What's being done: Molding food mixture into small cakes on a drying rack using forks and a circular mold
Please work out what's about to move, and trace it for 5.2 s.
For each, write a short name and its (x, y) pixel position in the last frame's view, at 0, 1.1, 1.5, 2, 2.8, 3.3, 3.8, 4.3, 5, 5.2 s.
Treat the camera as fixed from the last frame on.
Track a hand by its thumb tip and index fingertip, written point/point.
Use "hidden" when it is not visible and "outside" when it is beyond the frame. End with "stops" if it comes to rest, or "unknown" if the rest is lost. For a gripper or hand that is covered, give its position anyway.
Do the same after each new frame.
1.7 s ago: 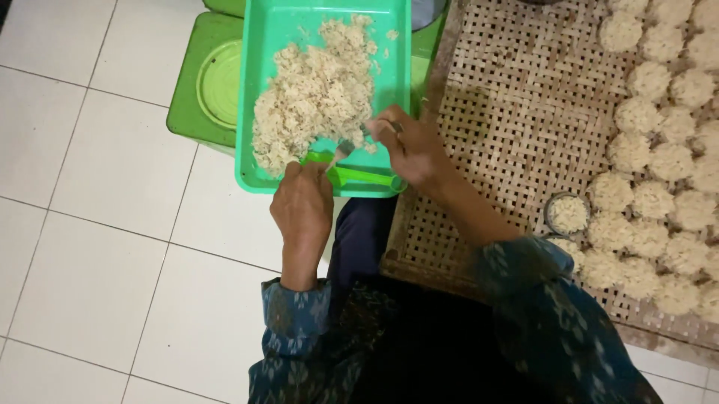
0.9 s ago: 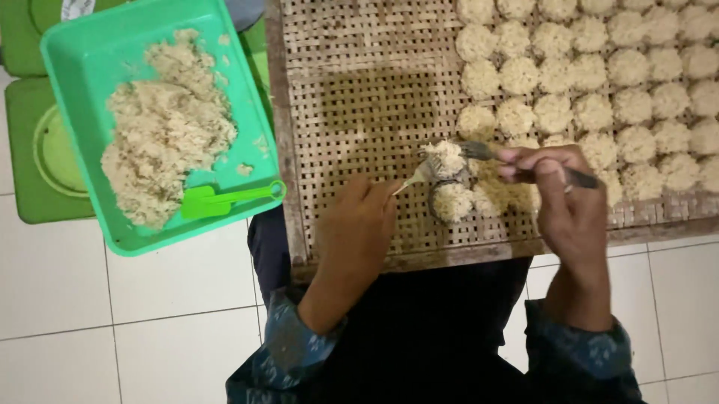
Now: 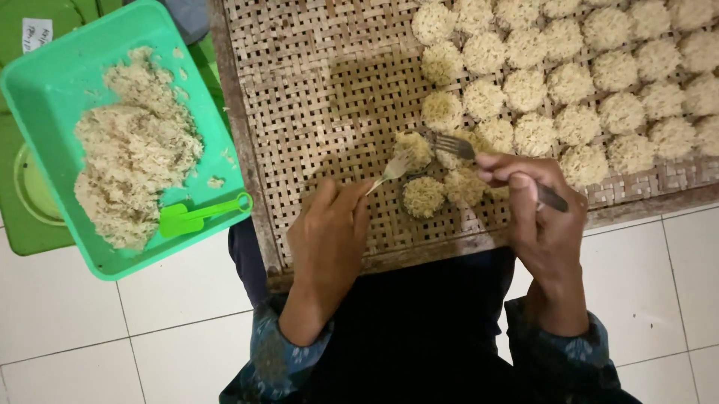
light silver fork: (375, 185) (374, 190) (368, 187) (371, 191) (377, 190) (387, 188) (363, 163) (368, 170) (356, 164) (364, 170)
larger dark steel fork: (501, 169) (488, 175) (479, 175) (475, 188) (491, 184) (502, 176) (483, 161) (483, 161) (482, 158) (479, 153)
left hand: (365, 200)/(368, 184) (360, 200)/(367, 189) (356, 196)/(362, 183) (358, 199)/(363, 189) (369, 196)/(368, 190) (380, 192)/(381, 184) (344, 174)/(354, 166) (348, 183)/(359, 170) (338, 178)/(349, 166) (347, 177)/(353, 168)
right hand: (513, 172)/(503, 173) (500, 170)/(483, 179) (490, 173)/(476, 180) (482, 185)/(469, 190) (497, 184)/(486, 187) (517, 184)/(497, 182) (493, 164)/(481, 167) (491, 162)/(478, 168) (493, 160)/(480, 164) (491, 158)/(478, 160)

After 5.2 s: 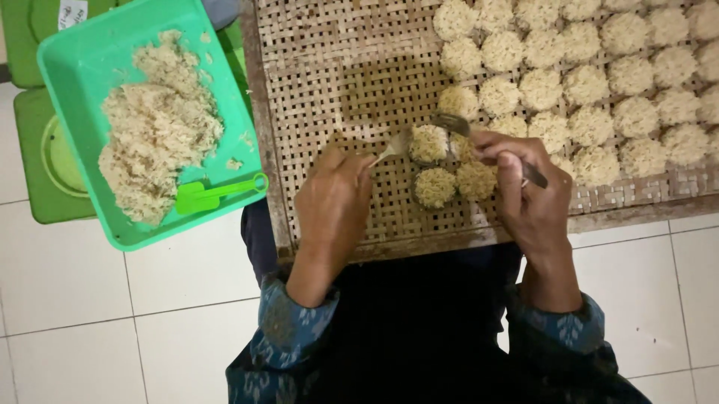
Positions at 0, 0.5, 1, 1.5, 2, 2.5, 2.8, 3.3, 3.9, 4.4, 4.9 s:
light silver fork: (377, 160) (395, 163) (375, 172) (375, 186) (381, 186) (390, 187) (391, 187) (386, 180) (384, 180) (383, 156) (369, 182)
larger dark steel fork: (491, 145) (475, 153) (494, 175) (464, 180) (490, 177) (493, 180) (483, 179) (495, 172) (464, 148) (493, 144) (482, 153)
left hand: (361, 166)/(366, 158) (379, 170)/(387, 161) (362, 177)/(368, 169) (365, 195)/(368, 186) (367, 193)/(374, 184) (377, 192)/(382, 184) (382, 189)/(386, 183) (373, 187)/(379, 182) (369, 188)/(376, 177) (370, 161)/(378, 153) (354, 192)/(361, 182)
right hand: (503, 149)/(489, 153) (487, 153)/(472, 162) (503, 176)/(490, 182) (465, 182)/(458, 186) (497, 181)/(483, 184) (500, 183)/(485, 186) (489, 181)/(475, 184) (506, 177)/(490, 181) (473, 158)/(460, 157) (503, 150)/(491, 153) (491, 157)/(480, 161)

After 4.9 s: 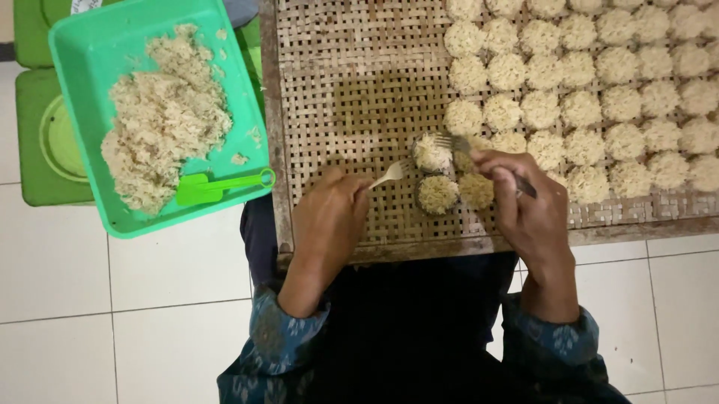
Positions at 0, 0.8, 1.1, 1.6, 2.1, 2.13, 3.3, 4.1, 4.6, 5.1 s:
light silver fork: (376, 183) (383, 180) (384, 181) (382, 169) (387, 158) (387, 158) (382, 169) (383, 171) stops
larger dark steel fork: (489, 160) (465, 172) (481, 177) (471, 162) (493, 147) (495, 145) (488, 151) (498, 155) (502, 165) (499, 172)
left hand: (361, 191)/(368, 183) (369, 186)/(375, 179) (372, 188)/(378, 179) (364, 177)/(371, 168) (371, 165)/(379, 160) (372, 163)/(380, 159) (368, 174)/(373, 163) (368, 176)/(373, 165) (377, 174)/(383, 168) (372, 180)/(377, 172)
right hand: (498, 164)/(485, 168) (471, 177)/(460, 180) (487, 181)/(475, 183) (478, 165)/(469, 169) (496, 147)/(483, 151) (498, 147)/(486, 153) (497, 151)/(485, 158) (509, 155)/(496, 161) (514, 162)/(498, 170) (511, 175)/(498, 180)

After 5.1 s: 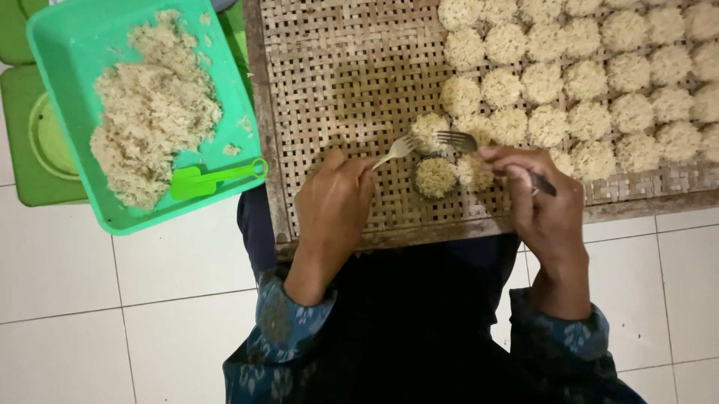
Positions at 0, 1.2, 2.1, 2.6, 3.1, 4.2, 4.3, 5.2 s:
light silver fork: (381, 162) (381, 163) (408, 211) (392, 188) (367, 174) (364, 177) (363, 176) (384, 146)
larger dark steel fork: (497, 158) (506, 159) (520, 199) (516, 192) (468, 167) (444, 146) (447, 151) (480, 136)
left hand: (365, 170)/(371, 161) (369, 173)/(373, 162) (393, 218)/(395, 211) (380, 197)/(381, 190) (353, 186)/(359, 171) (353, 186)/(356, 179) (355, 185)/(356, 176) (371, 156)/(375, 148)
right hand: (509, 161)/(495, 166) (518, 166)/(509, 166) (527, 206)/(519, 207) (522, 199)/(514, 198) (476, 177)/(466, 175) (443, 153)/(438, 150) (449, 155)/(441, 156) (486, 139)/(477, 139)

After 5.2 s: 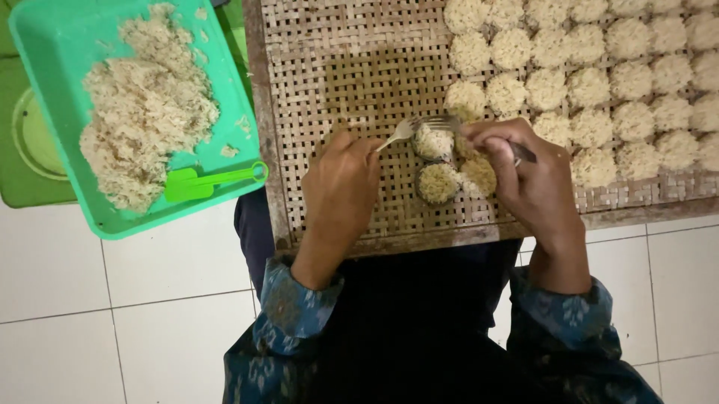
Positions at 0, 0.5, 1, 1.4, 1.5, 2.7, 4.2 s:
light silver fork: (385, 144) (402, 146) (398, 148) (381, 158) (379, 156) (386, 169) (380, 159)
larger dark steel fork: (483, 135) (499, 137) (508, 146) (501, 160) (481, 157) (514, 170) (500, 157)
left hand: (372, 154)/(376, 146) (384, 150)/(391, 141) (379, 153)/(385, 146) (364, 166)/(372, 158) (369, 162)/(367, 158) (370, 178)/(376, 167) (364, 164)/(370, 155)
right hand: (489, 138)/(480, 138) (509, 139)/(495, 145) (525, 146)/(509, 152) (511, 160)/(497, 166) (493, 166)/(482, 166) (524, 179)/(516, 179) (514, 162)/(501, 168)

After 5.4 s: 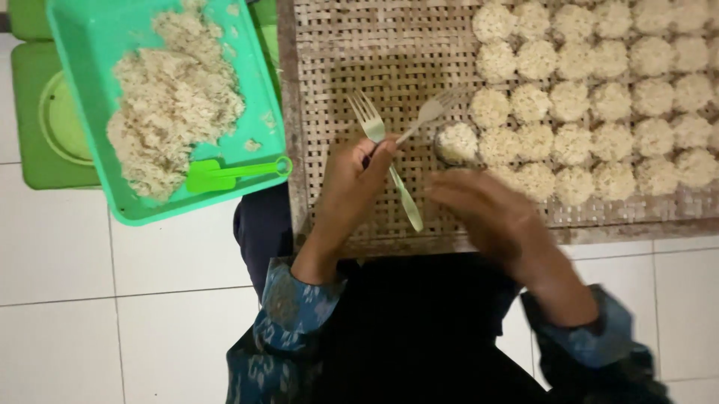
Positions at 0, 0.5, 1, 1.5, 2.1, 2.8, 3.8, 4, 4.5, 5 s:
light silver fork: (409, 132) (349, 97) (333, 98) (309, 92) (292, 50) (302, 40) (282, 8) outside outside (291, 1)
larger dark steel fork: (388, 163) (332, 129) (319, 129) (298, 129) (276, 88) (288, 32) (257, 16) (231, 25) (251, 32) (268, 36)
left hand: (390, 136)/(399, 159) (332, 118)/(338, 110) (318, 119)/(326, 111) (298, 118)/(305, 103) (277, 71)/(270, 93) (287, 41)/(275, 48) (266, 11)/(260, 25) (240, 10)/(246, 34) (257, 8)/(265, 27) (278, 14)/(278, 35)

